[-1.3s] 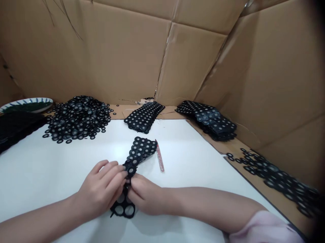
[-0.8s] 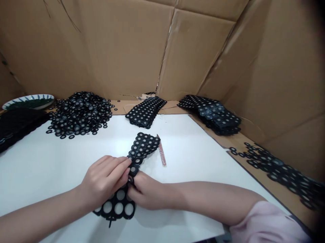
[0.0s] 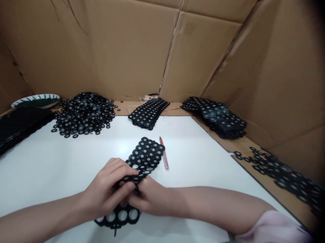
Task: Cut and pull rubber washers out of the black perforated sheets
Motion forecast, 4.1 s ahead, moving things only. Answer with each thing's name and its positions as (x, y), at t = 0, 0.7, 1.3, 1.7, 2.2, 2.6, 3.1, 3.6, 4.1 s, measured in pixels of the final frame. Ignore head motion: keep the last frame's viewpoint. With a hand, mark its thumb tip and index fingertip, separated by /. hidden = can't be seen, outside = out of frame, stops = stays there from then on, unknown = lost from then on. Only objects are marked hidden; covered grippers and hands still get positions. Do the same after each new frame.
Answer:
black perforated rubber sheet: (134, 178) (131, 178) (130, 174) (134, 174) (134, 178) (135, 170) (134, 172) (133, 180) (138, 189)
small bunch of black rubber washers: hidden (123, 163) (115, 160) (110, 158) (117, 171) (108, 159) (97, 144) hidden hidden
left hand: (130, 183)/(139, 177) (118, 165)/(128, 156) (121, 151)/(123, 156) (109, 145)/(114, 145) (128, 177)/(123, 169) (122, 159)/(123, 165) (99, 135)/(101, 142) (127, 174)/(123, 171) (129, 174)/(122, 174)
right hand: (127, 195)/(120, 200) (127, 189)/(121, 187) (129, 171)/(122, 176) (135, 169)/(127, 168) (135, 174)/(129, 171) (137, 169)/(127, 166) (138, 172)/(128, 170) (133, 187)/(124, 181) (127, 182)/(127, 185)

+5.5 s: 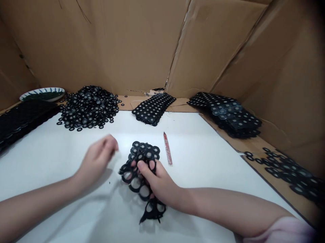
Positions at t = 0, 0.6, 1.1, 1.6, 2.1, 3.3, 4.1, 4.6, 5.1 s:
black perforated rubber sheet: (140, 175) (138, 182) (133, 183) (135, 196) (134, 198) (142, 195) (141, 190) (137, 197) (135, 199)
left hand: (113, 139)/(114, 149) (137, 183)/(138, 175) (108, 132)/(107, 143) (127, 160)/(132, 160) (135, 170)/(135, 170) (131, 169)/(130, 170) (133, 168)/(131, 167) (119, 150)/(122, 153) (136, 170)/(132, 166)
right hand: (136, 162)/(132, 169) (131, 187)/(129, 198) (133, 182)/(128, 187) (129, 183)/(125, 187) (129, 177)/(125, 188) (131, 171)/(131, 170) (135, 176)/(132, 171) (126, 183)/(124, 178) (130, 172)/(128, 179)

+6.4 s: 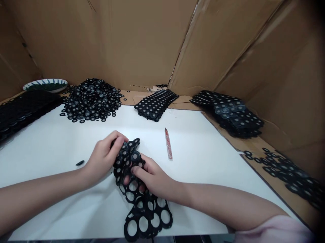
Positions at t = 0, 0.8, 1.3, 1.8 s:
black perforated rubber sheet: (138, 190) (137, 189) (139, 184) (141, 177)
left hand: (124, 142)/(128, 146) (128, 151)/(131, 155) (124, 137)/(125, 145) (111, 121)/(114, 129)
right hand: (131, 166)/(126, 164) (131, 165)/(126, 166) (133, 157)/(131, 158) (136, 153)/(135, 153)

